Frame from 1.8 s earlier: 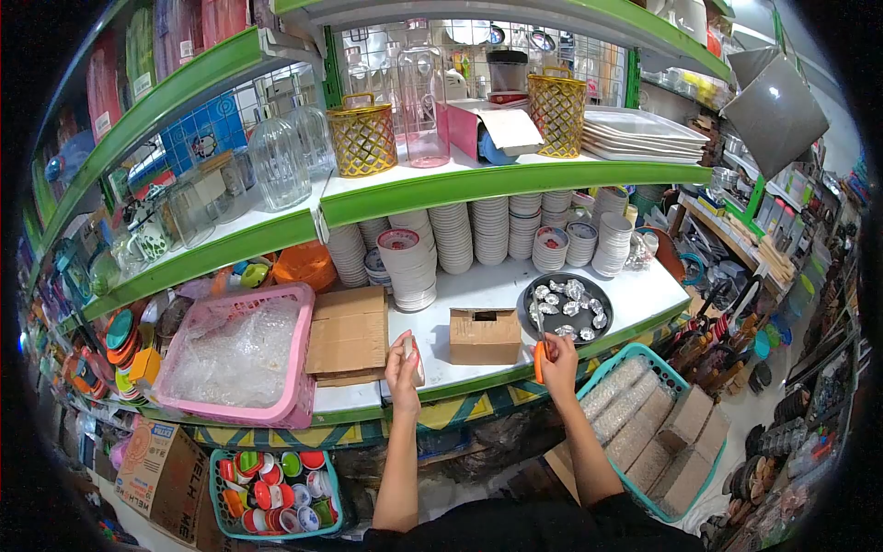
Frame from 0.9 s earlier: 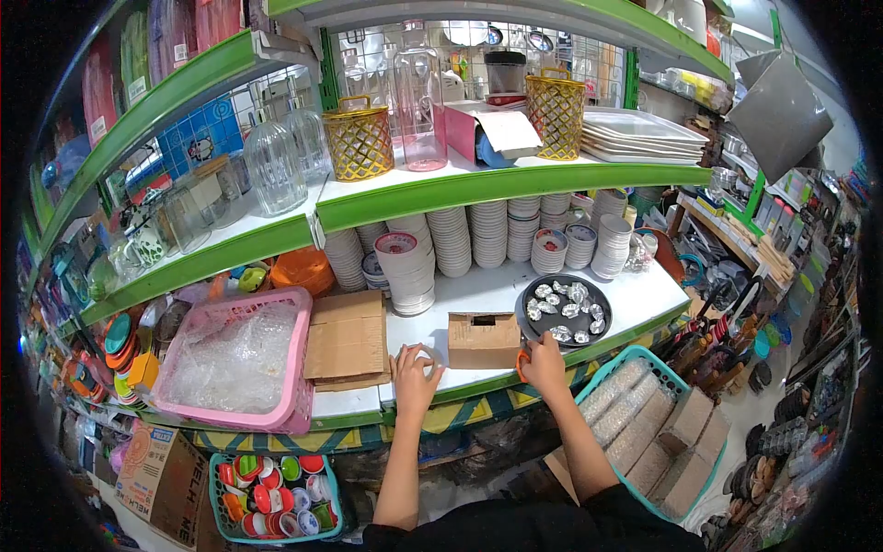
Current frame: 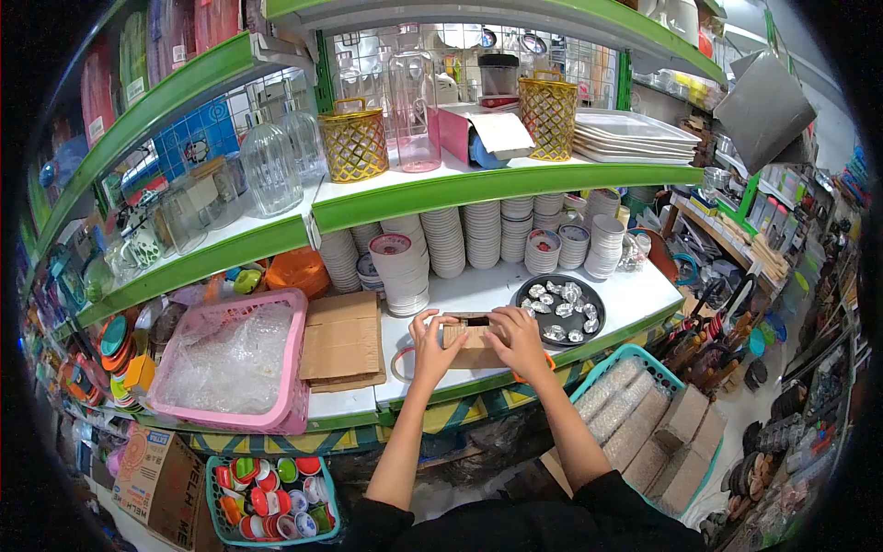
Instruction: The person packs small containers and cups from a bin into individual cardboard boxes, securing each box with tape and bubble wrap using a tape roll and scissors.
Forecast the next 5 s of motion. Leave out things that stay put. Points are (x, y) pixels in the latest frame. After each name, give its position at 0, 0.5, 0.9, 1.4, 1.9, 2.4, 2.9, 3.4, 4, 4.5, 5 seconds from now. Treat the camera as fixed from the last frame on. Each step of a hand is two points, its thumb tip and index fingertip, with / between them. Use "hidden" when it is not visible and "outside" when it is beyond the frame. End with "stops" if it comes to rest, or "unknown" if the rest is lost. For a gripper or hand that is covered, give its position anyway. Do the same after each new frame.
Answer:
left hand: (466, 337)/(451, 323) (469, 342)/(451, 329) (466, 341)/(448, 319) (468, 341)/(447, 316) (468, 342)/(448, 316) (468, 342)/(448, 317) (468, 342)/(448, 317) (467, 341)/(449, 319) (429, 335)/(420, 319) (320, 360)/(309, 347) (256, 382)/(249, 374)
right hand: (489, 334)/(490, 317) (489, 332)/(493, 314) (487, 338)/(490, 325) (463, 330)/(480, 313) (459, 327)/(482, 317) (462, 321)/(481, 318) (461, 323)/(482, 317) (465, 316)/(480, 317) (436, 322)/(440, 310) (323, 351)/(324, 344) (272, 369)/(269, 359)

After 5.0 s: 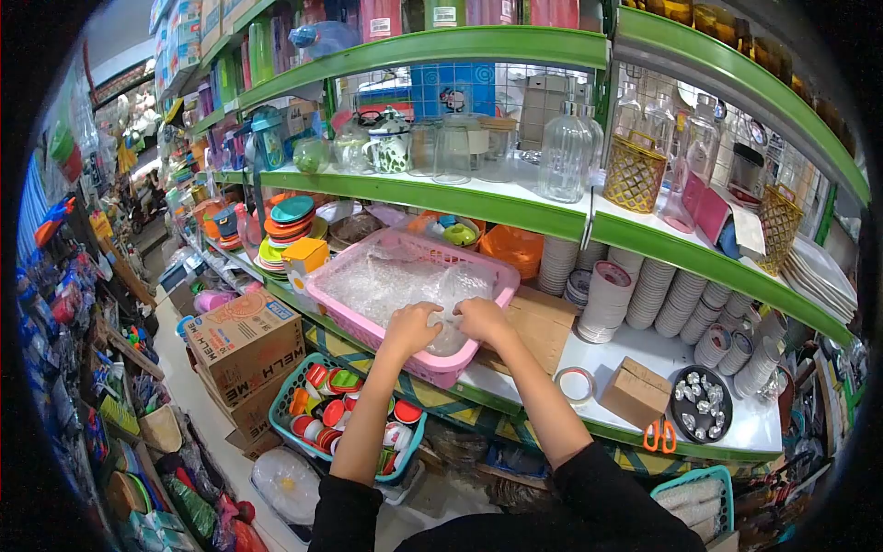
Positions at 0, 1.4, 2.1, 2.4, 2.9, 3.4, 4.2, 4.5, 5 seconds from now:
bubble wrap sheet: (439, 306) (490, 288) (529, 323) (544, 353) (551, 369) (601, 391) (639, 390) (638, 390) (642, 379)
left hand: (441, 325)/(436, 315) (418, 324)/(415, 305) (490, 357)/(478, 365) (514, 354)/(506, 345) (539, 353)/(530, 313) (592, 360)/(588, 321) (639, 329)/(627, 316) (632, 338)/(630, 319) (630, 343)/(623, 331)
right hand: (459, 322)/(459, 312) (562, 266)/(557, 267) (583, 334)/(576, 318) (587, 346)/(574, 343) (588, 369)/(579, 367) (637, 361)/(647, 333) (690, 361)/(695, 354) (696, 358)/(695, 354) (677, 375)/(676, 369)

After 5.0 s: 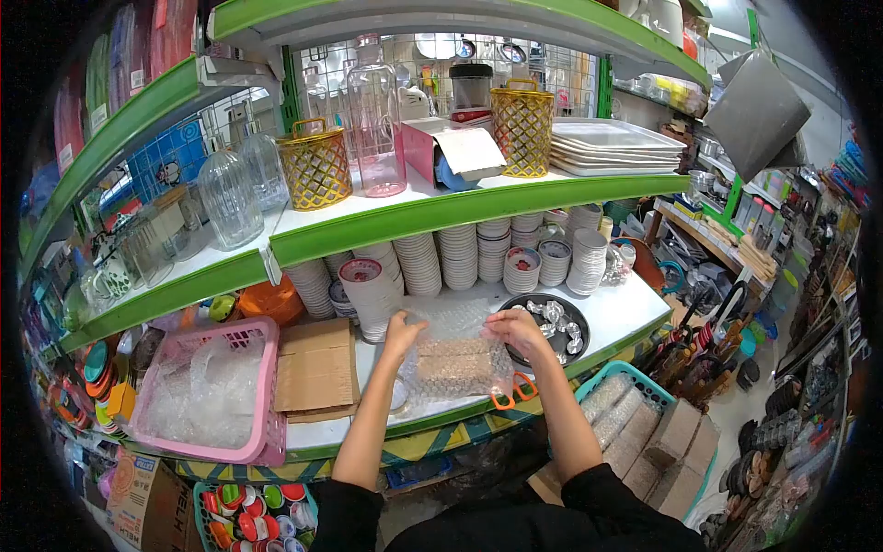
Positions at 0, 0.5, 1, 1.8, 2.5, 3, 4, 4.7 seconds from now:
small cardboard box: (455, 364) (455, 364) (455, 364) (439, 367) (456, 373) (493, 361) (523, 332) (467, 379)
bubble wrap sheet: (457, 348) (466, 333) (462, 325) (439, 324) (435, 317) (442, 347) (459, 365) (462, 374)
left hand: (423, 321)/(412, 313) (472, 360)/(458, 319) (453, 353)/(457, 343) (416, 336)/(434, 334) (402, 335)/(409, 325) (424, 373)/(415, 342) (464, 423)/(475, 394) (459, 429)/(473, 407)
right hand: (490, 325)/(486, 318) (493, 315)/(488, 306) (501, 333)/(493, 329) (452, 392)/(454, 353) (455, 401)/(471, 372) (481, 387)/(503, 364) (513, 355)/(538, 334) (478, 398)/(487, 366)

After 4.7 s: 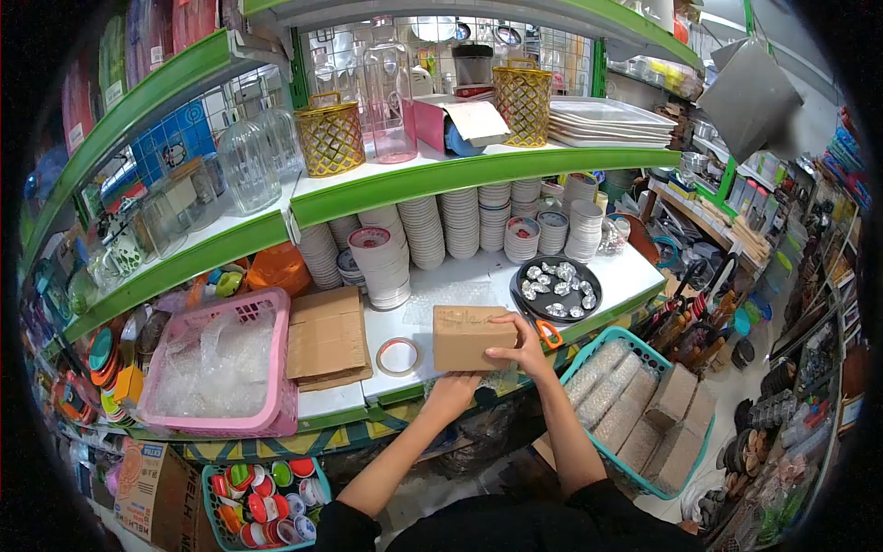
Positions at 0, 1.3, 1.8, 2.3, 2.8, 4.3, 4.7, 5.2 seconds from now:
left hand: (467, 390)/(481, 368) (467, 394)/(478, 373) (465, 401)/(479, 378) (463, 396)/(479, 373) (466, 388)/(481, 371) (447, 348)/(435, 340) (448, 348)/(442, 324) (445, 336)/(441, 322)
right hand: (487, 354)/(494, 323) (480, 351)/(481, 320) (483, 288)/(475, 306) (506, 257)/(496, 250) (472, 341)/(466, 313) (488, 353)/(475, 322) (489, 348)/(480, 323) (491, 331)/(482, 323)

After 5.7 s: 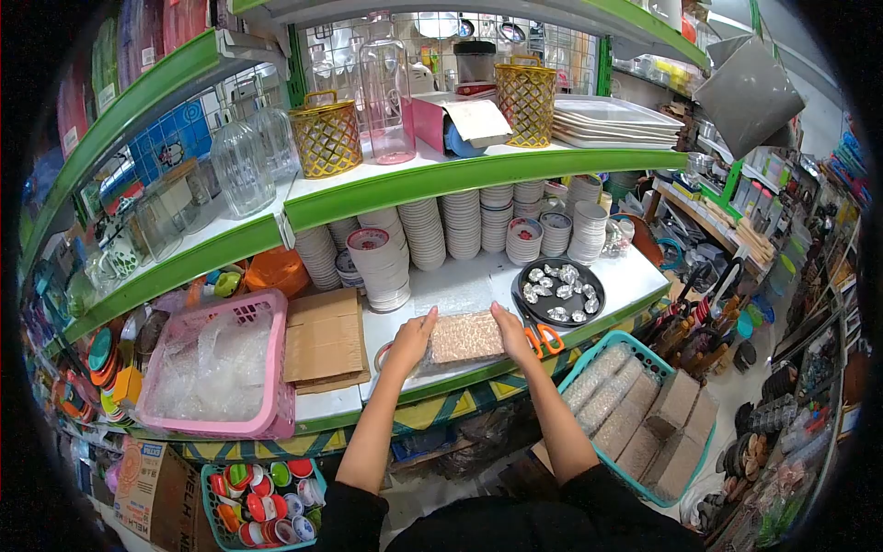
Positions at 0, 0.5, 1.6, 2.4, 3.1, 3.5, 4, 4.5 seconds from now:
left hand: (436, 310)/(432, 330) (432, 300)/(428, 307) (453, 354)/(441, 310) (438, 311)/(416, 334) (440, 311)/(439, 308) (453, 349)/(442, 313) (456, 347)/(442, 308) (449, 324)/(437, 313)
right hand: (494, 305)/(486, 308) (482, 299)/(485, 303) (482, 341)/(486, 306) (485, 304)/(494, 318) (481, 308)/(488, 306) (479, 336)/(488, 308) (478, 338)/(486, 303) (481, 311)/(487, 311)

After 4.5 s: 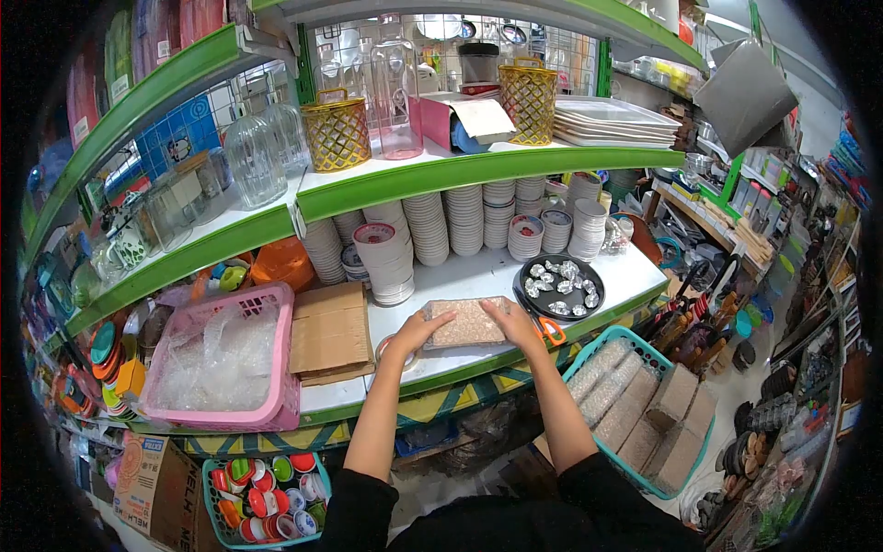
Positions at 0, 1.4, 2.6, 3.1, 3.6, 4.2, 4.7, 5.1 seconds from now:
small cardboard box: (464, 323) (468, 318) (563, 346) (629, 388) (650, 412) (657, 427) (654, 434) (652, 437)
bubble wrap sheet: (464, 324) (468, 321) (562, 349) (628, 390) (649, 413) (655, 428) (653, 435) (651, 437)
left hand: (453, 316)/(441, 307) (471, 324)/(441, 326) (557, 345)/(551, 327) (624, 381)/(623, 365) (651, 402)/(654, 398) (652, 419)/(650, 421) (639, 424)/(641, 416) (641, 426)/(645, 415)
right hand: (484, 304)/(489, 304) (487, 318)/(496, 328) (577, 364)/(585, 353) (641, 411)/(654, 385) (681, 422)/(666, 410) (652, 425)/(686, 429) (648, 429)/(686, 431) (644, 428)/(682, 430)

